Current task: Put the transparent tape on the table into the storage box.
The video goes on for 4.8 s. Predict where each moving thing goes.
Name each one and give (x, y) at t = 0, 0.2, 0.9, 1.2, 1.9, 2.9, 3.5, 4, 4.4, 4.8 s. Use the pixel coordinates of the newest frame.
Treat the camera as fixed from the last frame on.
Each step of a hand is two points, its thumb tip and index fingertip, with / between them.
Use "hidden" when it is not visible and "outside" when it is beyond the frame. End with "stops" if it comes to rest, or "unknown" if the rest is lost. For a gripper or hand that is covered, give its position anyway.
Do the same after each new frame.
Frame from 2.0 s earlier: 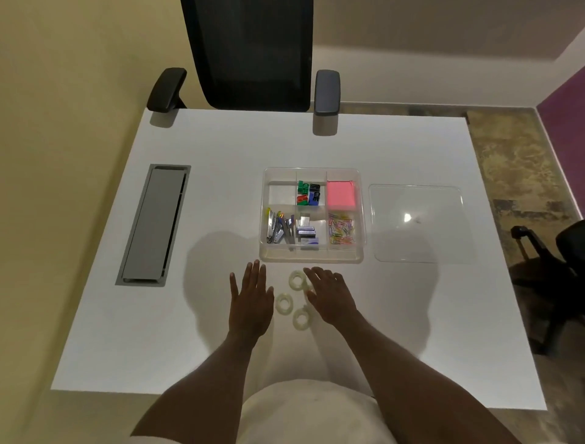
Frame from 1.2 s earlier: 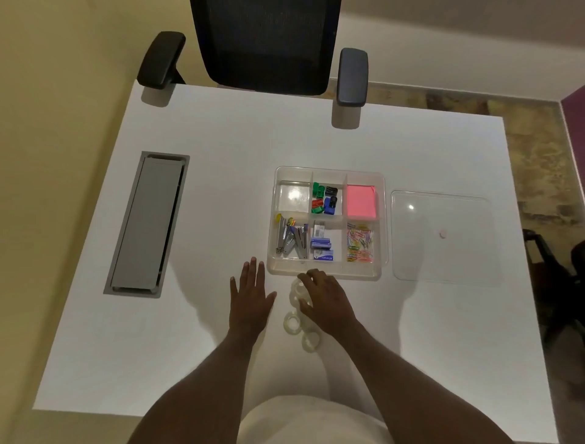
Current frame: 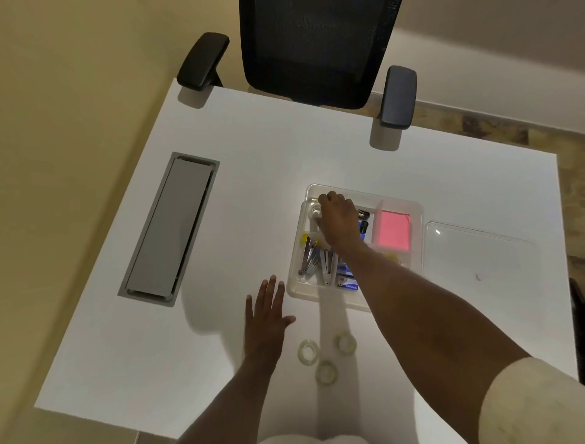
transparent tape roll: (346, 343) (346, 343) (345, 346) (345, 348) (336, 326) (325, 215) stops
transparent tape roll: (308, 352) (308, 352) (308, 352) (308, 352) (308, 352) (308, 352) (308, 352) (308, 352) (305, 347) (312, 260)
left hand: (293, 314)/(278, 281) (292, 314)/(278, 281) (295, 317)/(281, 283) (294, 317)/(281, 283) (295, 317)/(282, 282) (294, 314)/(281, 280) (294, 315)/(282, 280) (295, 318)/(283, 283) (296, 318)/(282, 283) (293, 302)/(278, 269)
right hand: (323, 216)/(324, 207) (323, 231)/(326, 220) (337, 336)/(341, 326) (344, 365)/(347, 334) (334, 339)/(337, 313) (339, 218)/(333, 208) (330, 263)/(331, 249) (308, 360)/(315, 333) (305, 361)/(307, 335) (308, 273)/(315, 248)

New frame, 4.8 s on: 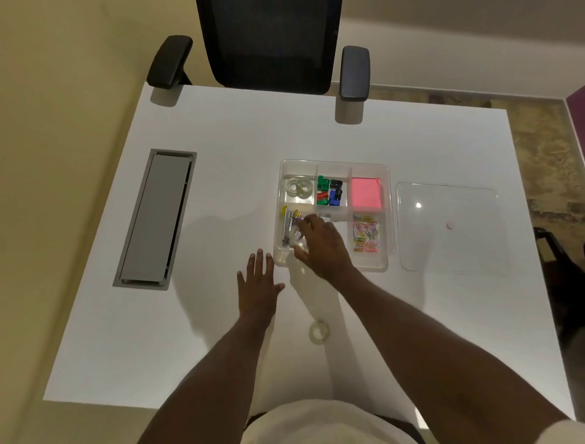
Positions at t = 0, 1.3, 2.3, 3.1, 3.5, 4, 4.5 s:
transparent tape roll: (298, 236) (299, 204) stops
transparent tape roll: (319, 331) (319, 331) (319, 347) (320, 220) (312, 197) stops
left hand: (285, 281)/(268, 252) (287, 293)/(272, 262) (288, 295)/(274, 264) (288, 294)/(273, 263) (288, 293)/(272, 263) (287, 292)/(272, 262) (265, 268)/(264, 251)
right hand: (295, 248)/(299, 224) (303, 222)/(305, 210) (327, 351)/(317, 332) (319, 234)/(317, 208) (309, 201)/(319, 186) (310, 204)/(316, 192) (325, 229)/(325, 210)

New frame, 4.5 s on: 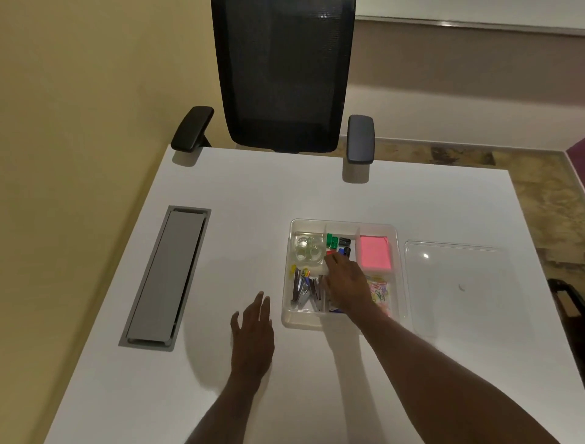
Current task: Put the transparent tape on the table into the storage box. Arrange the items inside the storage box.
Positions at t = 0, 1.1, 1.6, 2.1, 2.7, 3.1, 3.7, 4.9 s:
transparent tape roll: (303, 243) hidden hidden hidden hidden (318, 240) stops
transparent tape roll: (302, 252) hidden hidden hidden hidden (310, 253) (312, 255) (317, 248)
left hand: (268, 320)/(267, 301) (319, 256)/(308, 240) (320, 257)/(307, 236) (319, 256)/(307, 234) (318, 251)/(313, 231) (306, 262)/(302, 260) (310, 256)/(309, 251) (316, 247)/(311, 241)
right hand: (327, 279)/(327, 260) (312, 254)/(313, 238) (311, 251)/(313, 237) (310, 253)/(311, 237) (316, 254)/(313, 238) (326, 256)/(323, 254) (317, 262)/(316, 250) (324, 254)/(319, 247)

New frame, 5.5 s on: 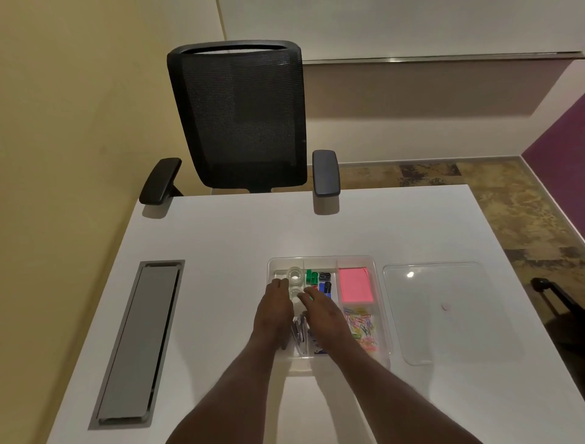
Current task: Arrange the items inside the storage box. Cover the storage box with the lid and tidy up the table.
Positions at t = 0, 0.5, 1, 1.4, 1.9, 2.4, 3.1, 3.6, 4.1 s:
clear plastic lid: (445, 308) (445, 308) (445, 308) (445, 308) (445, 308) (444, 307) (465, 304) (427, 299) (375, 307)
left hand: (291, 295)/(291, 284) (285, 356)/(285, 330) (330, 387)/(329, 357) (379, 372)/(374, 342) (425, 339)/(420, 321) (415, 312)/(390, 300) (417, 301)/(402, 281) (361, 308)/(368, 310) (292, 312)/(298, 305)
right hand: (304, 314)/(299, 294) (326, 372)/(323, 348) (377, 394)/(372, 368) (440, 370)/(430, 347) (488, 333)/(483, 314) (498, 304)/(507, 294) (536, 295)/(530, 289) (517, 287)/(510, 288) (472, 297)/(465, 291)

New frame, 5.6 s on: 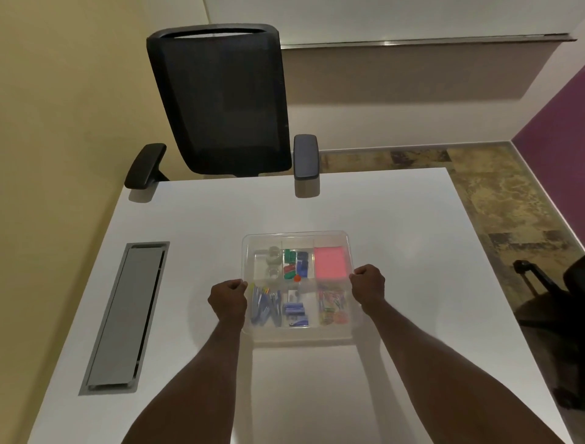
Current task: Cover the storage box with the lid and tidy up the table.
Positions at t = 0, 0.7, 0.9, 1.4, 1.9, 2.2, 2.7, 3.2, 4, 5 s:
clear plastic lid: (298, 279) (302, 299) (305, 314) (310, 319) stops
left hand: (245, 284)/(243, 283) (249, 308)/(248, 309) (252, 325)/(253, 326) (255, 322)/(250, 320) (279, 285)/(260, 268) (280, 284)/(260, 266) (295, 290)/(279, 265) (332, 310)/(322, 269) (330, 325)/(322, 271) (294, 343)/(290, 315)
right hand: (356, 278)/(356, 277) (364, 295)/(365, 293) (369, 308)/(369, 304) (366, 312)/(372, 307) (342, 291)/(352, 265) (342, 290)/(351, 266) (342, 291)/(351, 265) (341, 294)/(351, 268) (346, 345)/(354, 317) (347, 340)/(356, 316)

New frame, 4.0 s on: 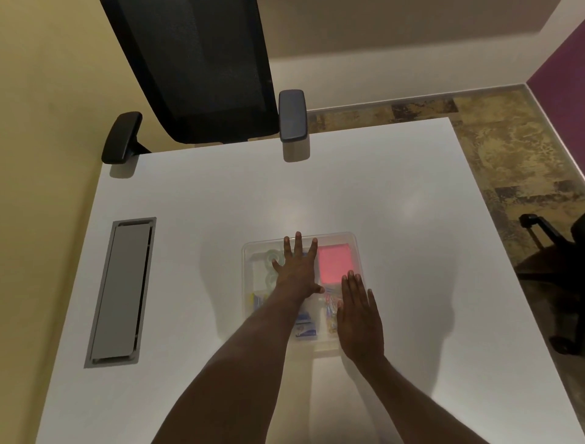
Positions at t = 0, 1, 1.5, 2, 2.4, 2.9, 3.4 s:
clear plastic lid: (303, 287) (302, 290) (301, 291) (302, 296) (303, 292) (298, 257) (295, 232)
clear compartment storage box: (303, 292) (303, 292) (303, 292) (304, 301) (304, 295) (299, 262) (297, 237)
left hand: (323, 292)/(313, 238) (286, 311)/(281, 285) (287, 312)/(281, 285) (305, 347)/(289, 303) (299, 341)/(290, 301) (294, 303)/(286, 265) (294, 276)/(284, 241)
right hand: (339, 310)/(347, 283) (339, 306)/(348, 281) (340, 305)/(346, 280) (300, 353)/(305, 312) (304, 341)/(304, 308) (300, 301)/(300, 276) (296, 274)/(297, 247)

